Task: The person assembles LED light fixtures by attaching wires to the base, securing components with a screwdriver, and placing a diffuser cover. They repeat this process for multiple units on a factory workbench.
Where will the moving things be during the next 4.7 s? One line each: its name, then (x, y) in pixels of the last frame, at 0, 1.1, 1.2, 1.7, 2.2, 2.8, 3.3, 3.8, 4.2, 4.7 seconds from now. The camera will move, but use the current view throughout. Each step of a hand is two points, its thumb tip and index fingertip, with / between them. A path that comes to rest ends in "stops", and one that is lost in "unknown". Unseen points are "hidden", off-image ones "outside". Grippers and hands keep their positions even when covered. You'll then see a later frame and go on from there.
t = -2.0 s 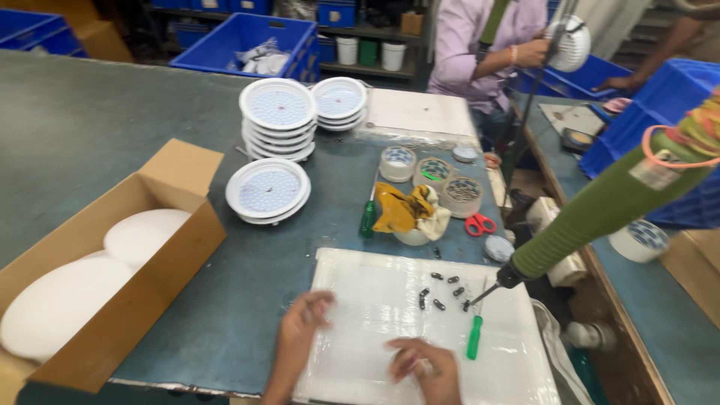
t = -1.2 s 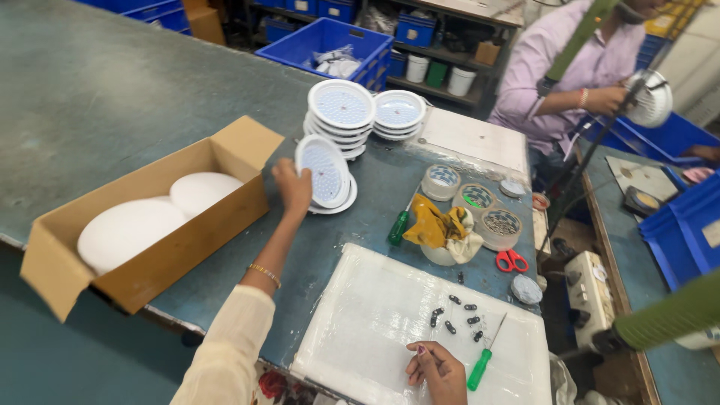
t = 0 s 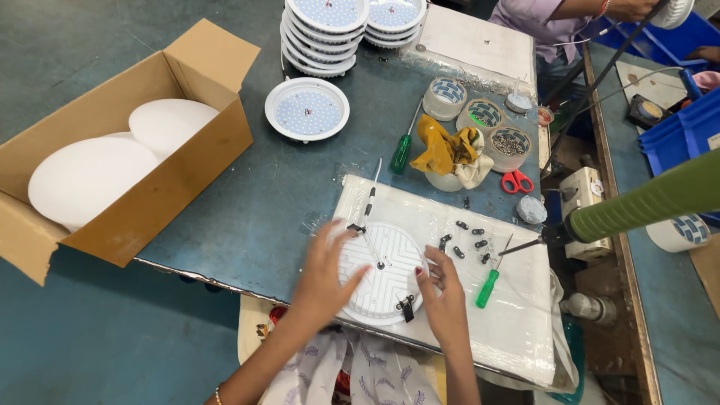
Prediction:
round white LED light base with wire: (379, 273) (370, 259) (371, 264) (369, 255) (358, 254) (355, 253) (352, 255) (345, 247) stops
left hand: (366, 269)/(352, 235) (350, 253)/(354, 229) (355, 251)/(360, 232) (355, 236)/(351, 210) (353, 240)/(351, 219) stops
right hand: (421, 270)/(428, 249) (450, 266)/(449, 237) (446, 268)/(433, 252) (402, 257)/(390, 247) (396, 260)/(387, 248) (393, 268)/(387, 258) (390, 258)/(386, 248) (390, 267)/(379, 246) (392, 272)/(379, 249) (385, 254)/(385, 246)

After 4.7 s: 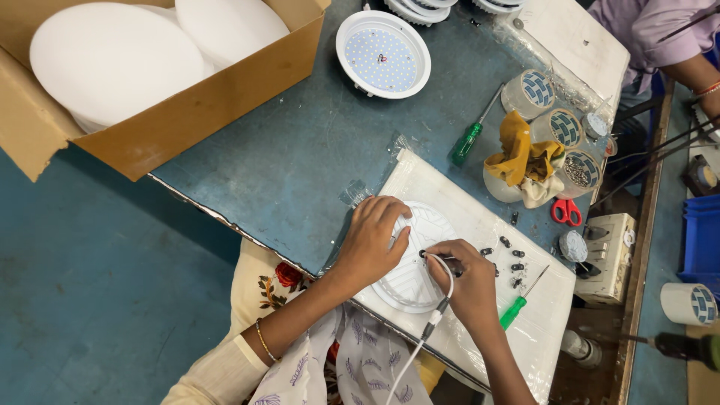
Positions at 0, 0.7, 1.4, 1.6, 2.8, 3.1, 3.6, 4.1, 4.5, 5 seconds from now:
round white LED light base with wire: (415, 256) (423, 244) (422, 245) (421, 243) (420, 248) (421, 245) (424, 241) (426, 243) (426, 240) (427, 235)
left hand: (406, 231)/(406, 214) (411, 229)/(408, 209) (409, 231)/(408, 210) (409, 230)/(407, 208) (406, 240)/(419, 239) (407, 240)/(418, 239) (408, 240)/(417, 238) (409, 241)/(419, 232) (405, 250)/(437, 250) (405, 255)/(430, 252)
right hand: (428, 259)/(430, 250) (434, 250)/(433, 242) (440, 252)/(440, 242) (440, 251)/(436, 243) (439, 251)/(441, 243) (438, 249)/(444, 245) (430, 244)/(440, 243) (440, 276)/(440, 252) stops

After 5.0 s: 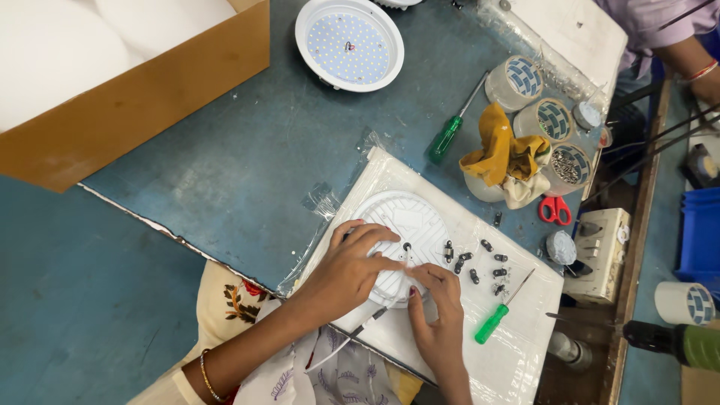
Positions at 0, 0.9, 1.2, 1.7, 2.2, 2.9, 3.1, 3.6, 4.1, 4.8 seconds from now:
left hand: (374, 270)/(400, 267) (380, 264)/(401, 248) (379, 263)/(404, 248) (381, 245)/(411, 250) (371, 238)/(401, 231) (376, 239)/(403, 232) (375, 239)/(402, 231) (376, 239)/(405, 231) (380, 237)/(406, 229) (379, 244)/(403, 231)
right hand: (412, 294)/(411, 271) (417, 253)/(415, 244) (419, 254)/(415, 244) (417, 254)/(415, 244) (415, 255)/(414, 245) (406, 262)/(404, 251) (412, 262)/(410, 249) (418, 256)/(420, 248) (410, 261)/(411, 250) (415, 259)/(419, 249)

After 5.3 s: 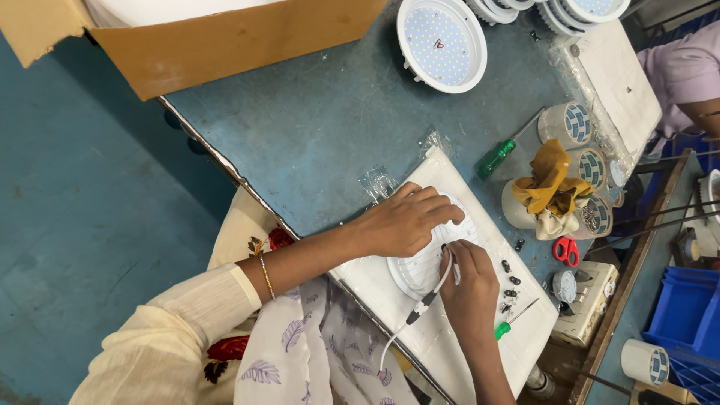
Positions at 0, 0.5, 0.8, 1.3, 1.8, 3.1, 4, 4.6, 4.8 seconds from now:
olive green electric screwdriver: (699, 404) (699, 404) (699, 404) (699, 404) (699, 404) (699, 404) (699, 404) outside (719, 317)
small black cable clamp: hidden hidden hidden (497, 288) hidden (446, 246) stops
left hand: (425, 228)/(456, 221) (424, 228)/(449, 222) (418, 251)/(444, 234) (418, 256)/(444, 250) (418, 259)/(443, 257) (418, 260)/(441, 261) (438, 255)/(437, 249) stops
right hand: (447, 252)/(452, 243) (445, 257)/(450, 245) (444, 271)/(449, 259) (439, 284)/(438, 263) (473, 288)/(471, 270) (450, 260)/(452, 251) (549, 321)/(565, 309) outside/(719, 361) outside/(652, 298)

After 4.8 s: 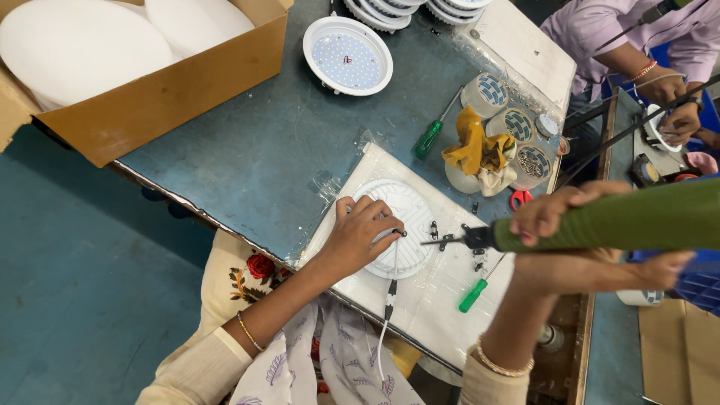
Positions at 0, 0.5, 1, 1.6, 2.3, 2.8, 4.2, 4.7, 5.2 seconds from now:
olive green electric screwdriver: (619, 222) (590, 208) (595, 202) (579, 198) (566, 185) (573, 203) (613, 223) (601, 220) (591, 215)
left hand: (398, 240)/(400, 233) (398, 241)/(399, 234) (397, 244)/(396, 235) (395, 245)/(394, 235) (381, 235)/(391, 232) (382, 232)/(387, 234) stops
right hand: (668, 285)/(567, 222) (622, 261)/(529, 207) (635, 254)/(541, 202) (593, 256)/(526, 190) (575, 241)/(515, 180) (577, 264)/(505, 199) (545, 201)/(559, 204) (539, 198)/(553, 200) (529, 190)/(541, 203)

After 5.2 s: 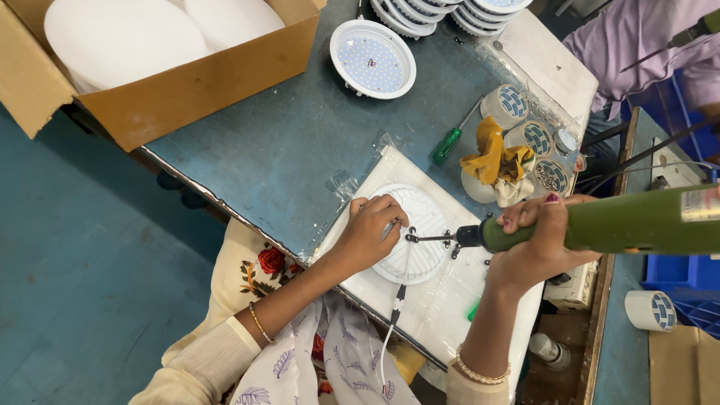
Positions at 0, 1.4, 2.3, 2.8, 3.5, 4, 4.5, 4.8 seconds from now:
round white LED light base with wire: (403, 233) (423, 221) (413, 268) stops
olive green electric screwdriver: (613, 224) outside stops
round white diffuser cover: (125, 38) (125, 38) (125, 38) (132, 30) (413, 256) (443, 287) (443, 288) (452, 291)
left hand: (397, 228)/(404, 227) (378, 152)/(391, 169) (250, 76)/(239, 50) (142, 15)/outside (370, 255)/(396, 246) (413, 284)/(411, 254) (381, 223)/(382, 216) (418, 281)/(425, 262)
right hand: (550, 197)/(561, 210) (462, 269)/(464, 246) (472, 293)/(464, 283) (470, 287)/(461, 278) (475, 294)/(489, 285) (468, 317)/(476, 299) (467, 340)/(457, 332) (465, 339)/(456, 332)

